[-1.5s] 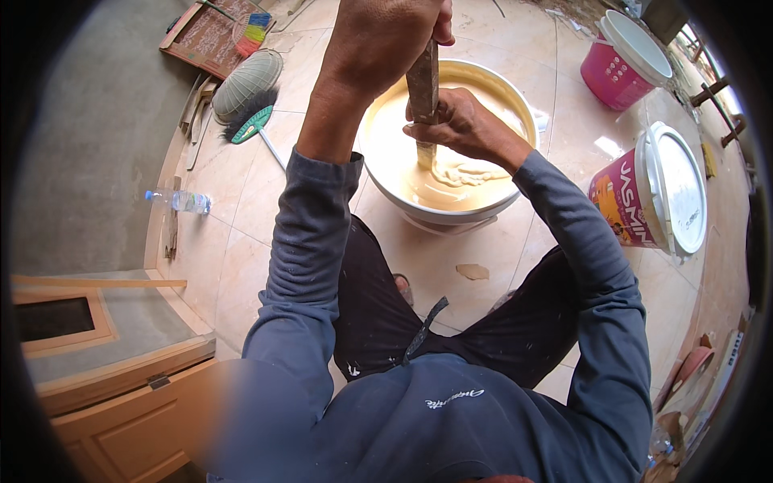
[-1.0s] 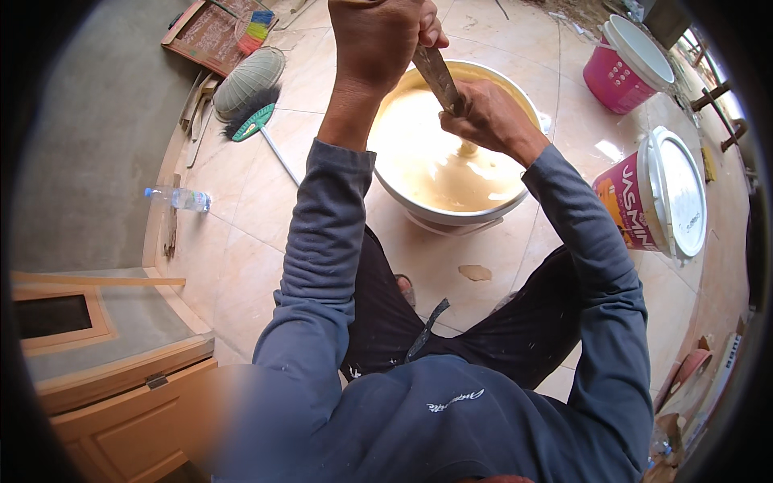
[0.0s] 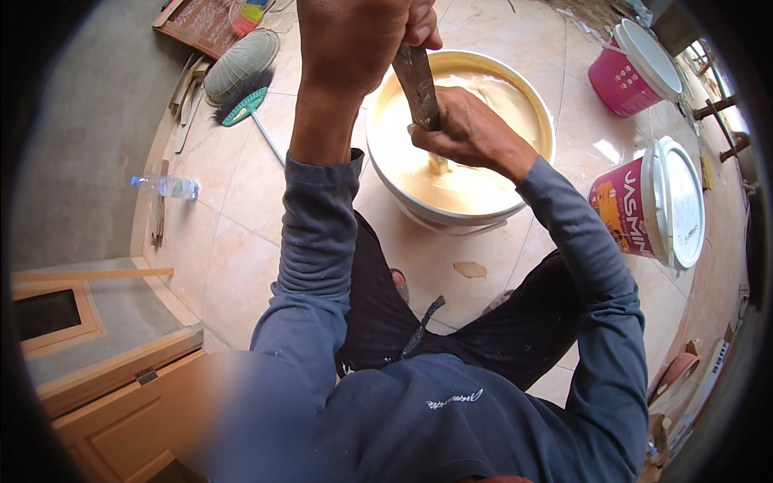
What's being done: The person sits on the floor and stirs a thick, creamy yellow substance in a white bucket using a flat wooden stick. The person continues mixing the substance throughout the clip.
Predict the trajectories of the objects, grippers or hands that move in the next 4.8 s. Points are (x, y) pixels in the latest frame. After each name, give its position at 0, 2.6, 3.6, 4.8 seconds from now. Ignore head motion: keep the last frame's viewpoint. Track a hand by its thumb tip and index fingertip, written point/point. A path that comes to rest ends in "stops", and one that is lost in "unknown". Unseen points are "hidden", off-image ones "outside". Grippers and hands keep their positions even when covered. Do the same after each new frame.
flat wooden stirring stick: (424, 106) (423, 78) (456, 68) (453, 96)
right hand: (424, 132)/(434, 123) (419, 91)/(429, 85) (441, 92)/(439, 81) (446, 119)/(446, 115)

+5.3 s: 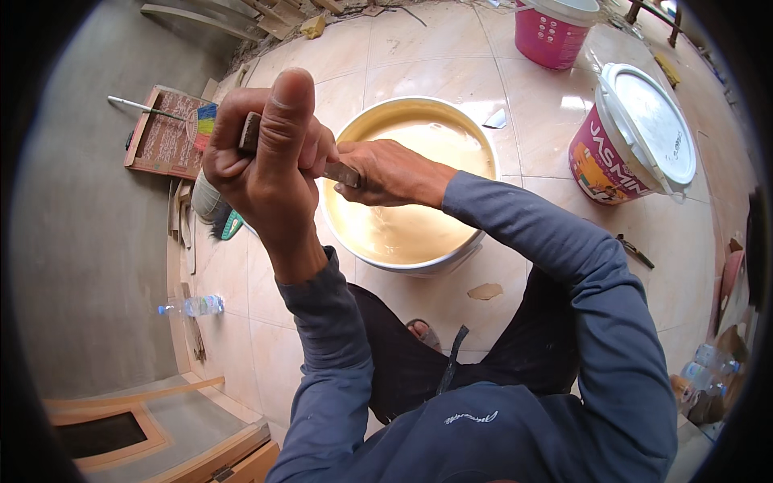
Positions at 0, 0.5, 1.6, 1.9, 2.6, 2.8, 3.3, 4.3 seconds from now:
flat wooden stirring stick: (345, 175) (381, 155) (353, 178) (342, 195) (385, 153) (341, 189) (352, 146) (408, 155)
left hand: (279, 79)/(285, 132) (295, 28)/(299, 73) (253, 78)/(268, 121) (293, 83)/(302, 136) (302, 40)/(310, 86) (239, 73)/(254, 119) (280, 66)/(287, 100) (439, 66)/(411, 88)
right hand: (345, 188)/(343, 178) (396, 179)/(401, 172) (376, 195)/(382, 185) (349, 209)/(348, 192) (399, 173)/(401, 160) (364, 206)/(371, 195) (367, 158)/(370, 155) (387, 159)/(386, 147)

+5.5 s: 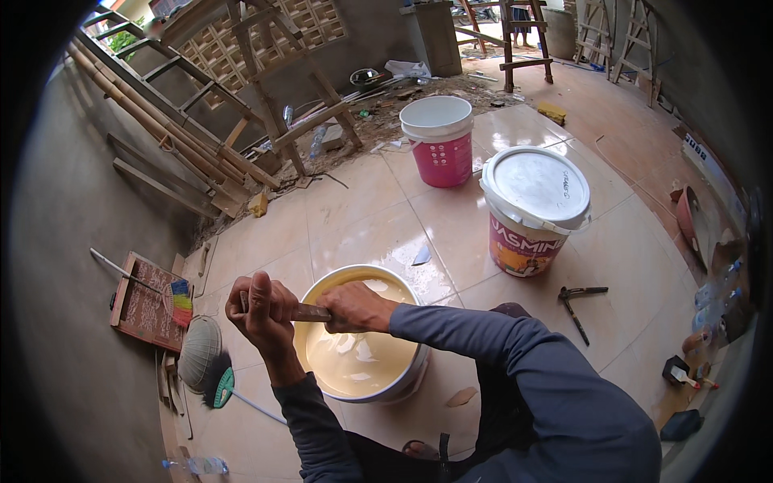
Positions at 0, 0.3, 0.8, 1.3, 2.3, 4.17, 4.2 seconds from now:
flat wooden stirring stick: (318, 314) (319, 333) (307, 319) (313, 344) (306, 352) (320, 345) (318, 343)
left hand: (256, 274)/(265, 303) (242, 276)/(253, 307) (262, 270)/(269, 294) (237, 278)/(249, 310) (226, 287)/(236, 320) (254, 234)/(252, 278) (255, 232)/(254, 278)
right hand: (332, 323)/(331, 315) (337, 347)/(337, 326) (321, 332)/(320, 314) (336, 359)/(336, 339) (328, 367)/(328, 349) (336, 362)/(330, 343) (336, 359)/(330, 341)

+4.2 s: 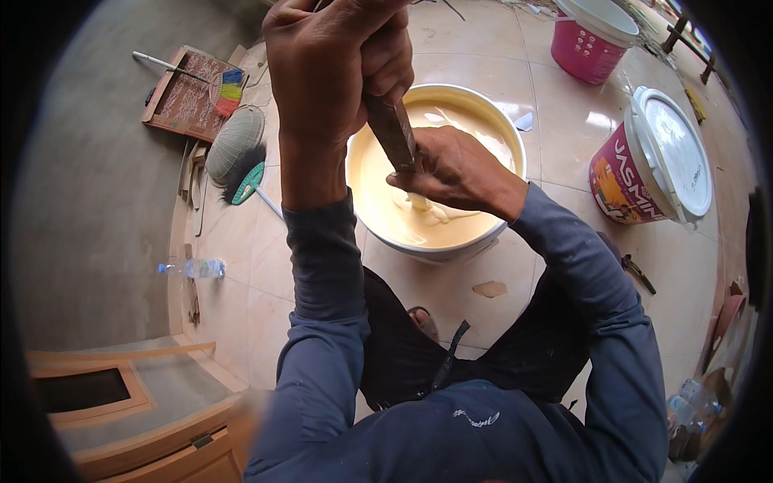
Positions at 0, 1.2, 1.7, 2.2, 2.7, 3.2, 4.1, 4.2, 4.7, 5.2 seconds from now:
flat wooden stirring stick: (401, 152) (380, 134) (456, 119) (397, 146) (408, 150) (434, 115) (438, 116) (437, 127) (394, 141) (438, 131)
left hand: outside/(351, 13) outside/(312, 18) outside/(462, 21) outside/(399, 22) outside/(382, 16) outside/(403, 31) outside/(401, 26) outside/(391, 22) outside/(390, 27) outside/(387, 15)
right hand: (403, 182)/(405, 157) (392, 163)/(393, 143) (437, 136)/(439, 117) (392, 171)/(407, 158) (410, 178)/(423, 157) (444, 141)/(444, 124) (438, 139)/(444, 130) (439, 150)/(446, 142) (388, 166)/(400, 156) (441, 152)/(446, 144)

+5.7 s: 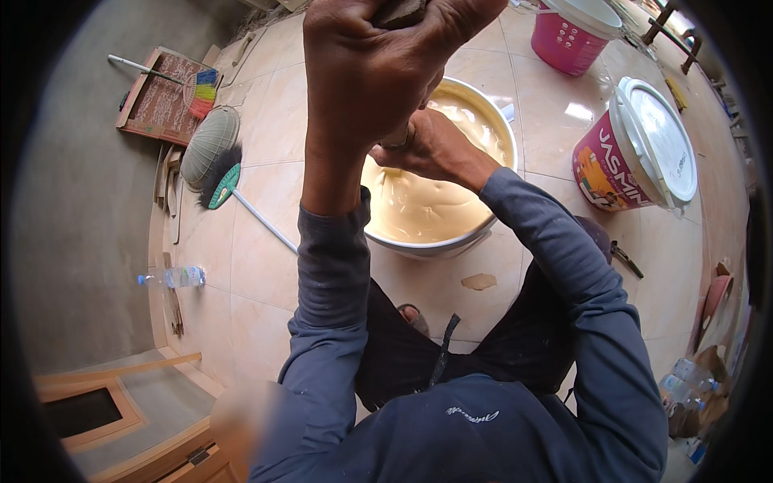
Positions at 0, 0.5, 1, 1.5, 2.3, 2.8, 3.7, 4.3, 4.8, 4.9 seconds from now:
flat wooden stirring stick: (396, 136) (410, 139) (411, 115) (376, 140) (413, 115) (377, 120) (400, 130) (465, 96) (527, 88) (530, 77)
left hand: outside/(452, 20) outside/(357, 15) outside/(427, 27) outside/(302, 39) outside/(354, 24) outside/(374, 15) outside/(467, 12) outside outside/(236, 5) outside/(237, 11)
right hand: (379, 153)/(387, 143) (416, 161)/(429, 155) (395, 144)/(402, 129) (385, 172)/(389, 161) (417, 137)/(423, 134) (374, 146)/(384, 141) (380, 152)/(394, 145) (434, 138)/(449, 140) (531, 47)/(532, 61) (529, 43)/(532, 57)

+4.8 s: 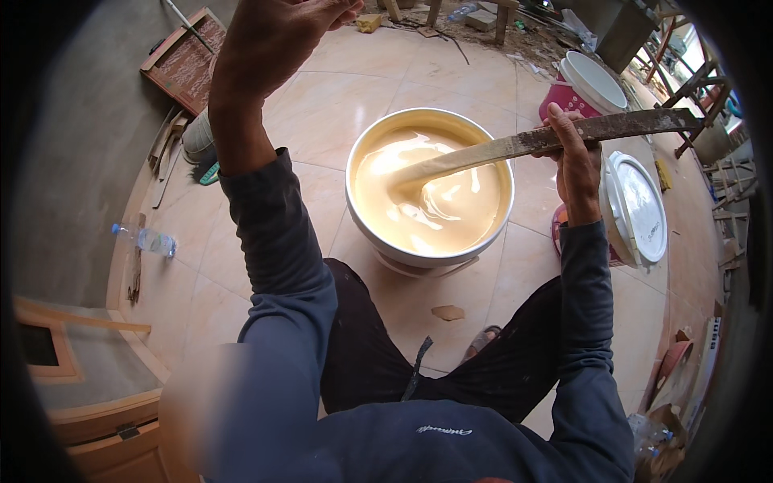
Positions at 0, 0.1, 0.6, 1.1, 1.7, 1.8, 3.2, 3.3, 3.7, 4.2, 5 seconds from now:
flat wooden stirring stick: (537, 141) (542, 133) (513, 135) (527, 116) (524, 139) (535, 134) (529, 111) (516, 116) (515, 133) (510, 106) (500, 132)
left hand: outside outside outside/(328, 9) (304, 9)/(295, 31) (299, 18)/(291, 39) (299, 19)/(291, 39) (349, 19)/(326, 36) (347, 18)/(326, 38) (318, 21)/(301, 43) (304, 22)/(290, 44) (509, 27)/(464, 6)
right hand: (550, 110)/(546, 121) (549, 106)/(547, 118) (474, 147)/(484, 160) (523, 85)/(523, 100) (486, 141)/(493, 154) (496, 131)/(501, 145) (491, 104)/(496, 115) (477, 118)/(487, 129) (474, 147)/(484, 159) (467, 104)/(475, 115) (444, 137)/(458, 142)

